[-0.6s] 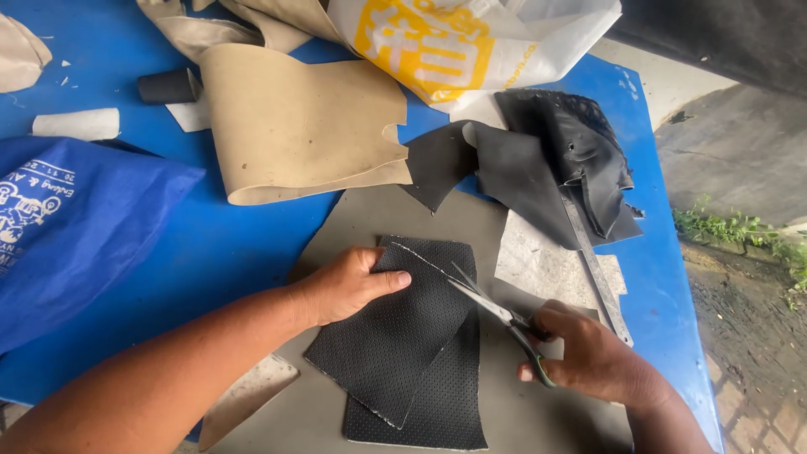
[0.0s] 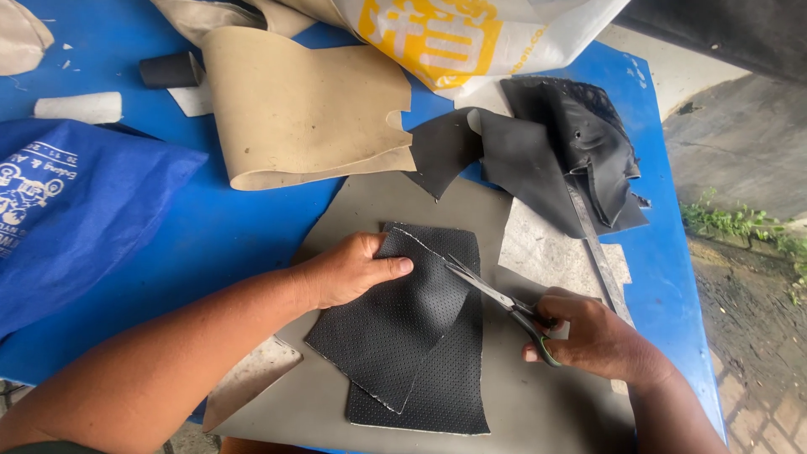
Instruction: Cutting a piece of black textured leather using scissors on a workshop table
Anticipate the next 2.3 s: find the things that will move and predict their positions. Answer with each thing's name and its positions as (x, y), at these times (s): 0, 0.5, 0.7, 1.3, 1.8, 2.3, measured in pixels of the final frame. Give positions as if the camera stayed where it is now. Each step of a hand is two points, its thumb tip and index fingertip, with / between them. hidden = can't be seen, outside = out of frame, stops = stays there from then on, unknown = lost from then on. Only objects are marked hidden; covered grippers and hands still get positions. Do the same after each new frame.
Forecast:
scissors with black and green handles: (507, 303) (503, 307) (501, 304) (491, 307) (486, 304) (481, 305)
right hand: (530, 354)/(558, 337) (524, 355)/(562, 338) (520, 358)/(556, 339) (504, 353)/(553, 337) (497, 352)/(544, 341) (483, 349)/(529, 342)

